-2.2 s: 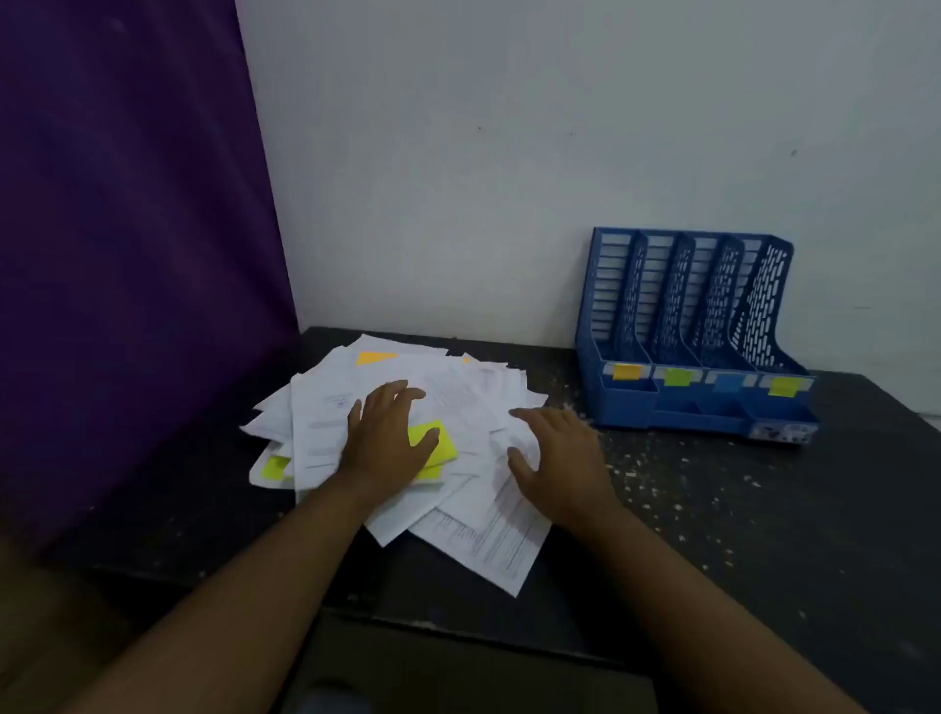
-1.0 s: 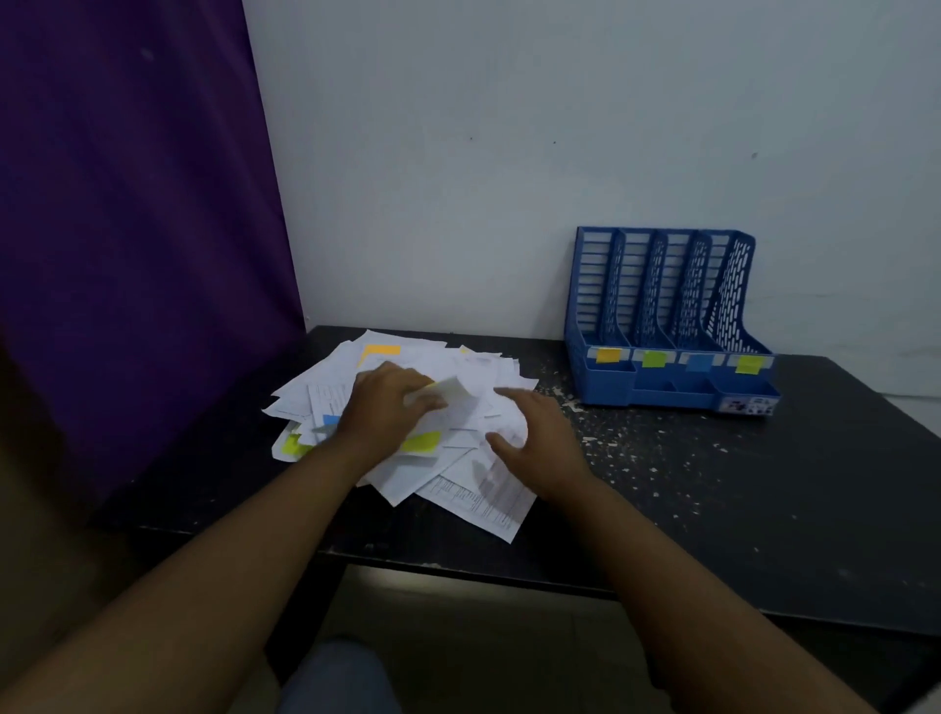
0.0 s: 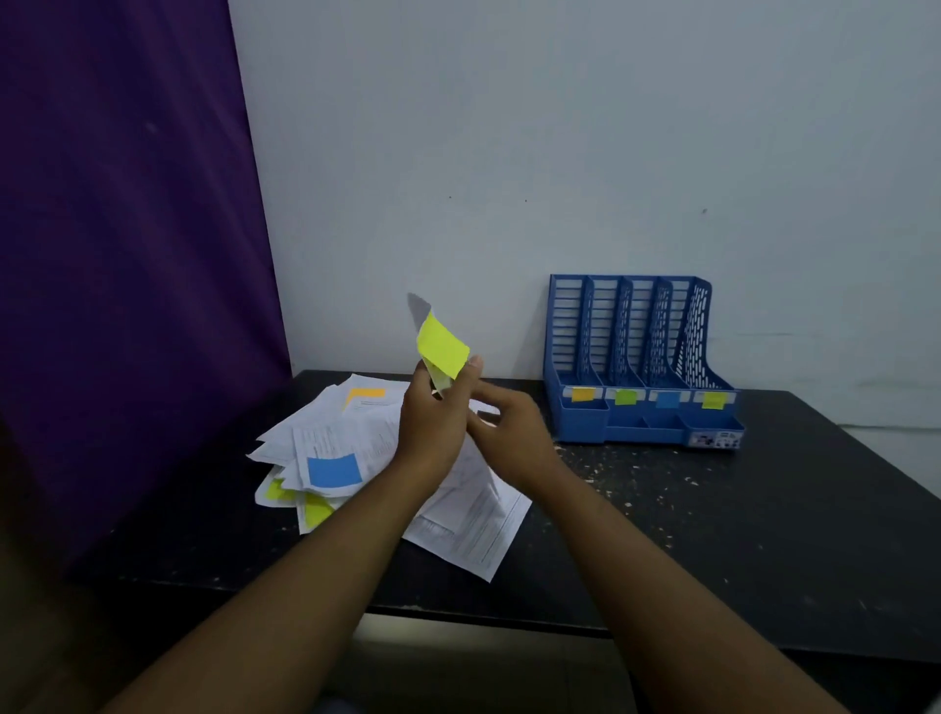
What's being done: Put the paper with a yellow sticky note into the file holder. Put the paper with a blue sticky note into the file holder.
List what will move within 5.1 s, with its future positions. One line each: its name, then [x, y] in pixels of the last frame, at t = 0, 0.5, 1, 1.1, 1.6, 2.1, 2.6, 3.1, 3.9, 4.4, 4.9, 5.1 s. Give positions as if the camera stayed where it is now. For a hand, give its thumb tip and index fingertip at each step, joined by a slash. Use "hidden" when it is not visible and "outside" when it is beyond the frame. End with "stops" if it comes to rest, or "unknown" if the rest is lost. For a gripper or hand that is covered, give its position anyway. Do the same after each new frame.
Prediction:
typed letter with yellow sticky note: [438, 361] [486, 403] [534, 376] [557, 384] [672, 336] [698, 305] [703, 298] [683, 325] stops
printed form with blue sticky note: [375, 446] [375, 446] [375, 446] [375, 446] [375, 446] [375, 446] [375, 446] [375, 446] [375, 446] [362, 447] [326, 429] [303, 383]
left hand: [473, 359]/[461, 358] [429, 328]/[444, 334] [470, 318]/[480, 328] [485, 311]/[478, 338] [625, 276]/[623, 301] [699, 232]/[701, 250] [700, 234]/[707, 252] [689, 290]/[688, 292] [477, 420]/[481, 406] [327, 470]/[296, 455] [301, 427]/[303, 429] [324, 360]/[326, 363]
right hand: [457, 405]/[446, 378] [529, 368]/[551, 342] [593, 358]/[585, 360] [613, 357]/[604, 357] [705, 362]/[732, 341] [729, 362]/[716, 365] [717, 346]/[708, 355] [691, 372]/[684, 376] [555, 411]/[556, 390] [433, 483]/[430, 462] [431, 458]/[429, 437] [441, 407]/[451, 376]

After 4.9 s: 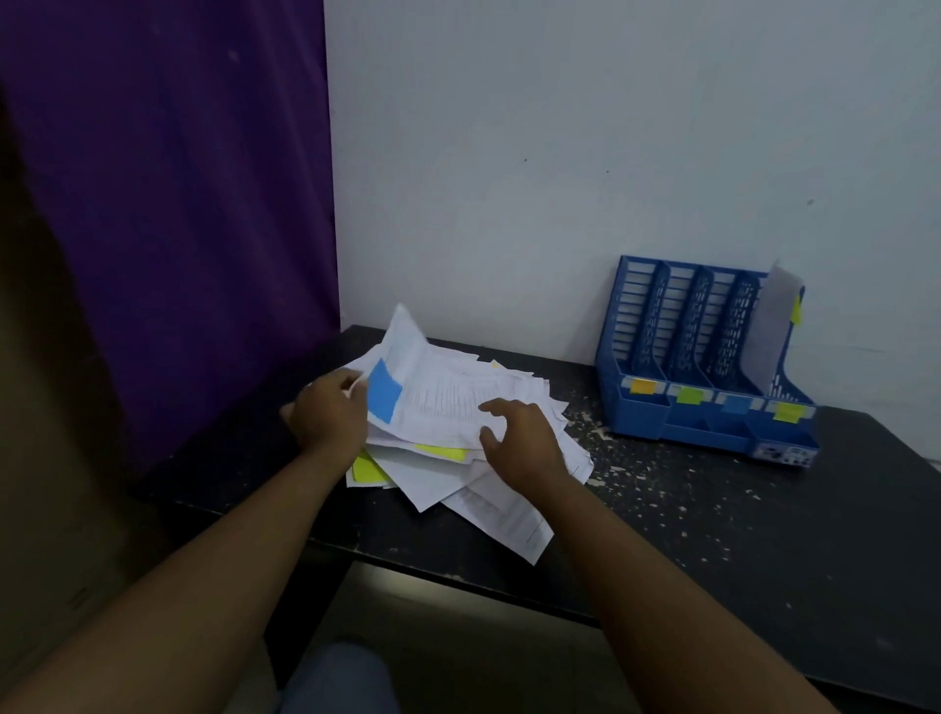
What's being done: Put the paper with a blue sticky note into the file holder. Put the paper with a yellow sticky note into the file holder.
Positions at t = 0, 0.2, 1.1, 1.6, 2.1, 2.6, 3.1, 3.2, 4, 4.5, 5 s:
printed form with blue sticky note: [434, 389] [453, 344] [599, 292] [608, 374] [711, 292] [776, 247] [764, 268] [753, 277] [735, 313] stops
printed sheet with yellow sticky note: [437, 448] [437, 448] [437, 448] [437, 448] [437, 448] [437, 448] [437, 448] [437, 448] [437, 448] [437, 448] [437, 403]
left hand: [358, 380]/[358, 382] [390, 315]/[392, 319] [510, 232]/[501, 261] [528, 263]/[520, 288] [643, 268]/[640, 298] [731, 235]/[742, 256] [738, 257]/[748, 274] [733, 258]/[735, 273] [646, 325]/[657, 328] [480, 410]/[486, 398] [414, 448]/[421, 435]
right hand: [484, 429]/[483, 407] [502, 379]/[515, 348] [657, 249]/[644, 251] [649, 311]/[649, 301] [655, 383]/[676, 350] [745, 353]/[740, 332] [745, 346]/[733, 342] [742, 349]/[731, 347] [730, 377]/[727, 381] [588, 399]/[584, 392] [443, 470]/[447, 440]

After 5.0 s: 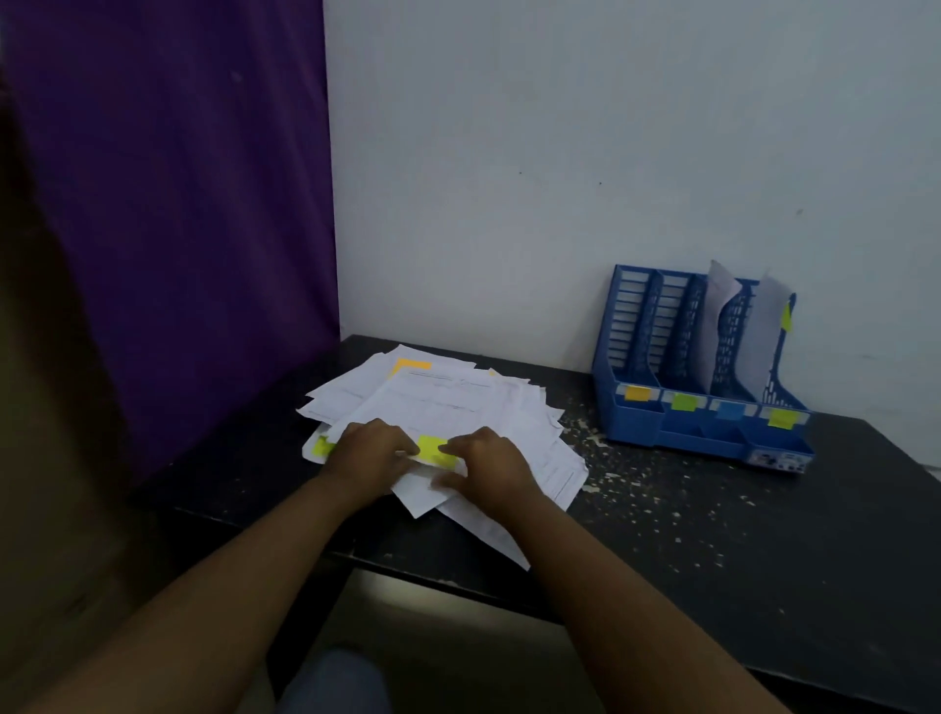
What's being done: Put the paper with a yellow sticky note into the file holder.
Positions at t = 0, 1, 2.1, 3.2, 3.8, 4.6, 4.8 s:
printed sheet with yellow sticky note: [434, 412] [505, 322] [620, 362] [837, 269] [780, 323] [801, 346] [799, 340]
left hand: [409, 456]/[417, 443] [458, 236]/[447, 267] [567, 245]/[563, 270] [866, 171]/[851, 186] [809, 263]/[814, 281] [678, 341]/[687, 337] [588, 384]/[602, 379]
right hand: [437, 478]/[442, 449] [561, 264]/[565, 243] [707, 278]/[738, 258] [858, 333]/[850, 319] [788, 379]/[779, 385] [761, 394]/[758, 388] [684, 401]/[685, 392]

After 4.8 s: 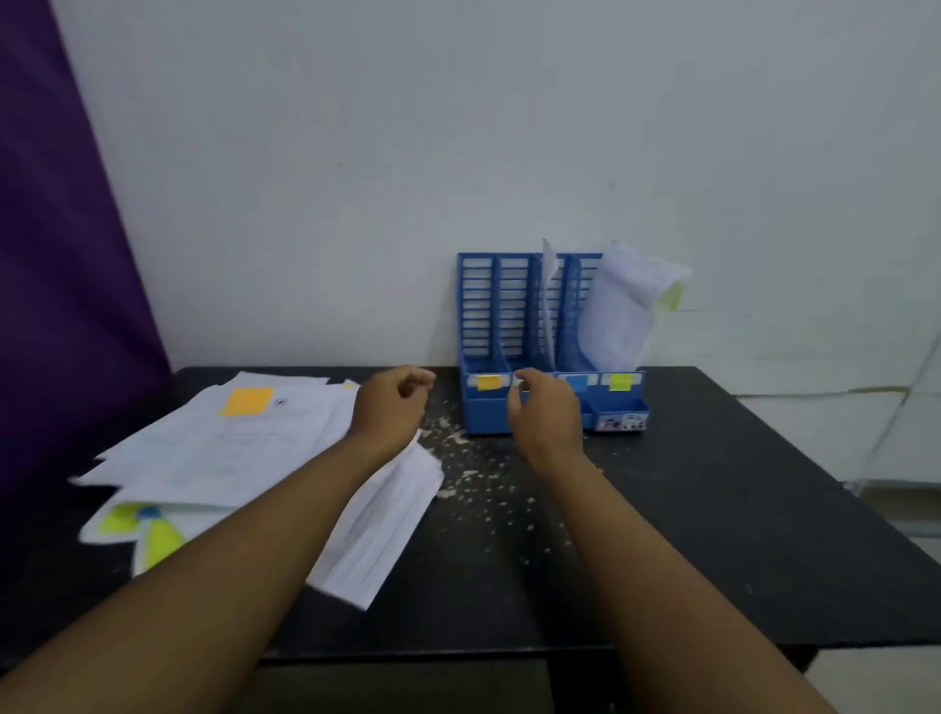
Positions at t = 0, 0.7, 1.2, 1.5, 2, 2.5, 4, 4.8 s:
paper with orange sticky note: [235, 442] [235, 442] [220, 449] [249, 450] [290, 475] [306, 441] [398, 372] [459, 258]
left hand: [419, 387]/[433, 378] [230, 517]/[240, 484] [232, 505]/[241, 511] [175, 472]/[231, 510] [239, 516]/[242, 496] [257, 462]/[256, 436] [343, 295]/[343, 321] [440, 236]/[445, 243]
right hand: [517, 386]/[520, 376] [277, 510]/[275, 472] [286, 469]/[286, 473] [331, 479]/[319, 479] [381, 500]/[365, 478] [387, 467]/[384, 425] [452, 356]/[491, 327] [474, 340]/[471, 342]

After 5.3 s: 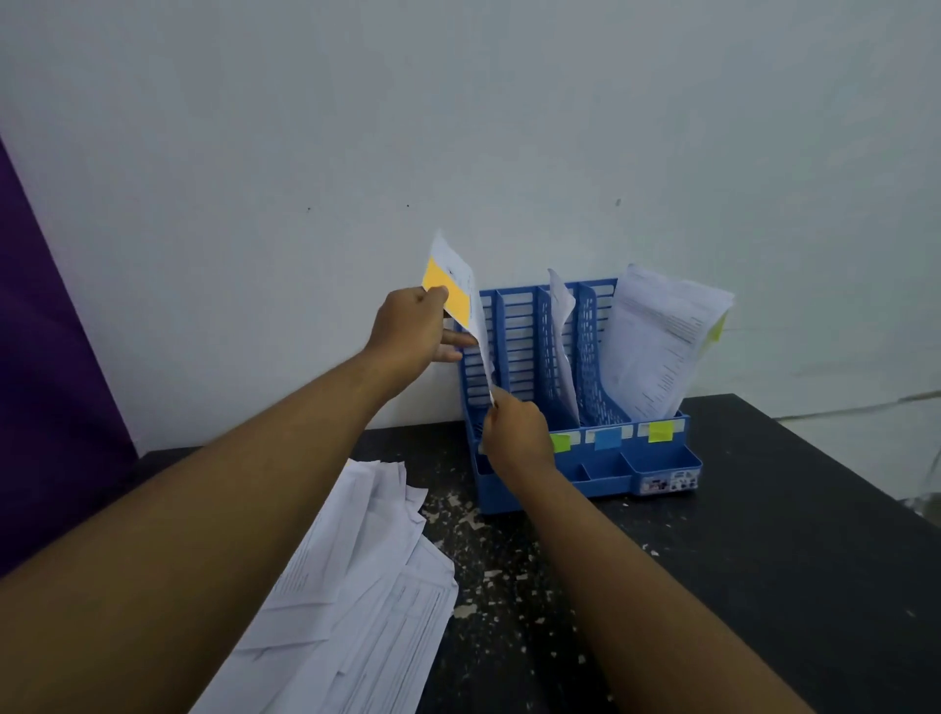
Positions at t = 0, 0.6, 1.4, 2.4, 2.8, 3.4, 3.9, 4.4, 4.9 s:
paper with orange sticky note: [469, 321] [463, 357] stops
creased table form with yellow sticky note: outside outside outside outside outside [206, 509] [273, 524] [367, 539] [549, 304]
left hand: [438, 294]/[452, 310] [395, 383]/[400, 364] [162, 661]/[153, 657] [57, 494]/[77, 499] [17, 347]/[57, 347] [147, 408]/[150, 466] [200, 439]/[189, 495] [267, 332]/[302, 386] [494, 226]/[528, 271]
right hand: [498, 410]/[491, 402] [482, 434]/[489, 415] [281, 677]/[302, 620] [290, 601]/[284, 556] [270, 447]/[313, 370] [354, 396]/[352, 391] [393, 413]/[389, 409] [439, 429]/[501, 362] [581, 449]/[582, 409]

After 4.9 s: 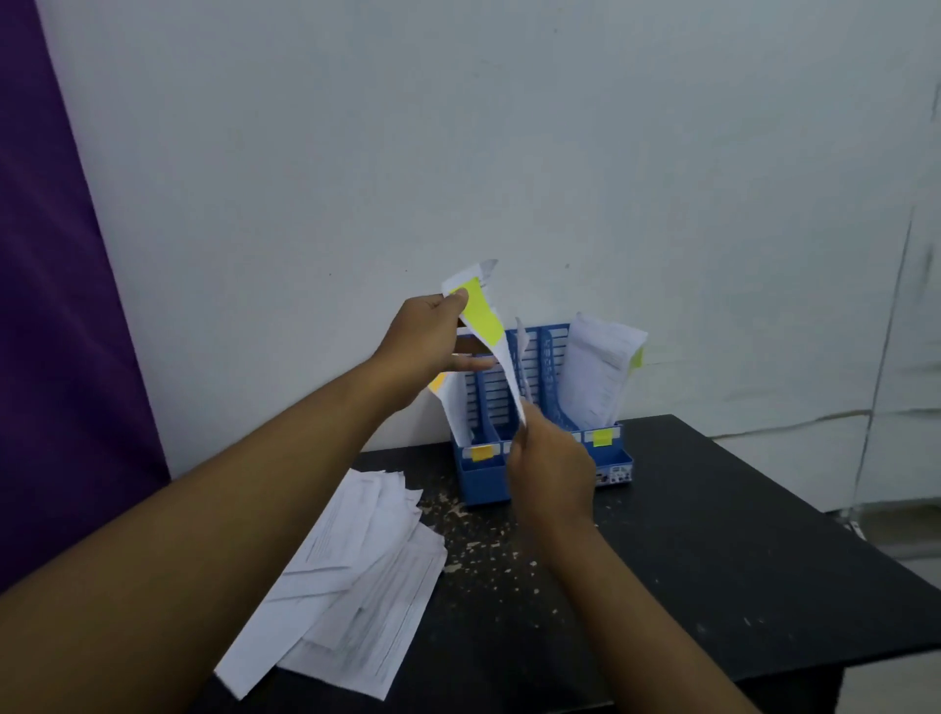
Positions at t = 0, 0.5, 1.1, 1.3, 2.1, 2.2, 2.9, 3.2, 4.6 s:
creased table form with yellow sticky note: [494, 336] [572, 310] [573, 345] [570, 353] [593, 369] stops
white document with yellow sticky note: [341, 523] [341, 523] [341, 523] [341, 523] [341, 523] [341, 523] [341, 523] [341, 523] [395, 483]
left hand: [462, 294]/[482, 318] [553, 278]/[565, 294] [569, 314]/[571, 318] [560, 330]/[564, 331] [441, 515]/[451, 497] [410, 542]/[421, 524] [294, 629]/[304, 588] [300, 633]/[308, 593] [372, 507]/[381, 502]
right hand: [522, 427]/[524, 404] [606, 368]/[600, 357] [595, 388]/[588, 391] [591, 394]/[583, 397] [514, 489]/[518, 463] [480, 515]/[482, 487] [339, 645]/[334, 597] [356, 614]/[338, 600] [467, 424]/[459, 443]

